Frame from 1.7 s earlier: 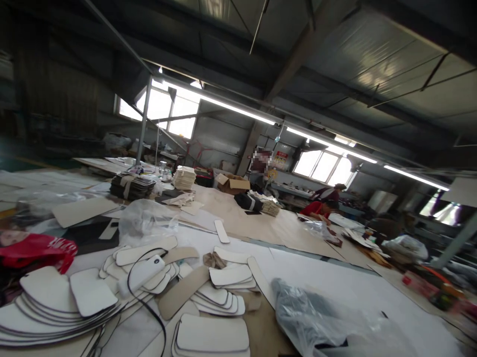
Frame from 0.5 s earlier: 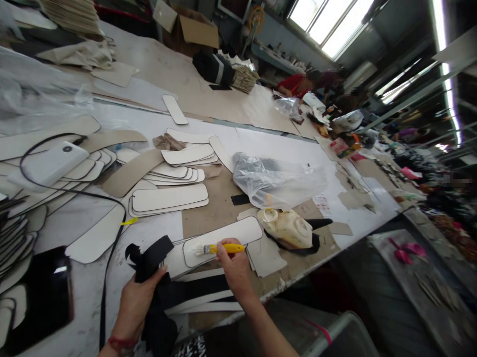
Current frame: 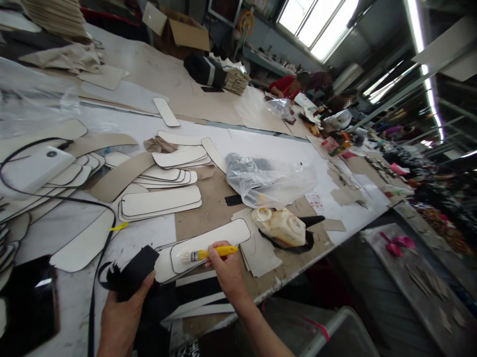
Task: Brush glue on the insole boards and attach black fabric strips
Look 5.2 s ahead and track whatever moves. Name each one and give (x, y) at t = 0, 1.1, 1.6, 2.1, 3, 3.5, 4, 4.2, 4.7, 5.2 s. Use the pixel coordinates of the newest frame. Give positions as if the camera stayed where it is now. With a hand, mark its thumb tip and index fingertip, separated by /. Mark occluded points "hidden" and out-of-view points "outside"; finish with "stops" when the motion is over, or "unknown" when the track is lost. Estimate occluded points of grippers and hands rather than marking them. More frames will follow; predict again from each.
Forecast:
yellow-handled glue brush: (209, 254) (246, 243) (247, 251) (223, 258) (170, 282) (154, 306) (178, 287) (179, 285) (193, 286) (225, 335)
bunch of black fabric strips: (140, 293) (154, 282) (152, 279) (153, 281) (101, 338) (111, 345) outside outside outside outside
single black fabric strip: hidden hidden hidden hidden hidden (130, 288) (138, 311) (138, 309) (150, 310) (177, 328)
left hand: (153, 272)/(134, 267) (167, 266)/(142, 273) (167, 269)/(146, 275) (165, 273)/(145, 279) (121, 306)/(123, 282) (115, 306)/(125, 288) (114, 331)/(127, 304) (98, 352)/(119, 317) (90, 347)/(100, 331) (156, 348)/(151, 340)
right hand: (211, 246)/(210, 249) (245, 239)/(242, 239) (246, 248)/(239, 246) (221, 262)/(212, 261) (151, 291)/(163, 298) (133, 326)/(155, 326) (158, 296)/(169, 301) (158, 295)/(170, 297) (170, 293)/(181, 298) (217, 328)/(205, 313)

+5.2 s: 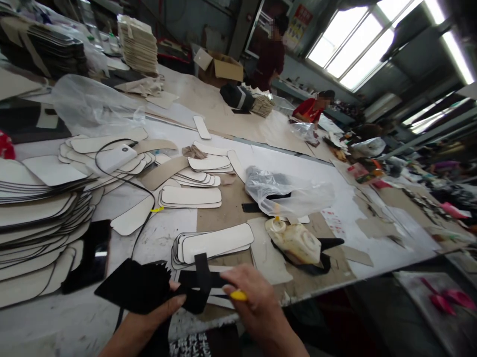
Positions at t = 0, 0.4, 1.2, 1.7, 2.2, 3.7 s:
yellow-handled glue brush: (238, 296) (225, 305) (208, 242) (206, 242) (205, 242) (249, 231)
bunch of black fabric strips: (142, 293) (146, 292) (161, 302) (158, 305) (159, 302) (183, 279)
single black fabric strip: (201, 283) (199, 304) (200, 248) (200, 248) (200, 247) (213, 243)
left hand: (185, 293)/(180, 289) (195, 296)/(193, 297) (172, 280)/(188, 258) (166, 275)/(188, 255) (166, 275)/(187, 255) (172, 275)/(188, 253)
right hand: (232, 289)/(224, 276) (212, 309)/(212, 317) (203, 242)/(206, 244) (206, 242)/(206, 244) (206, 242)/(206, 244) (240, 228)/(246, 231)

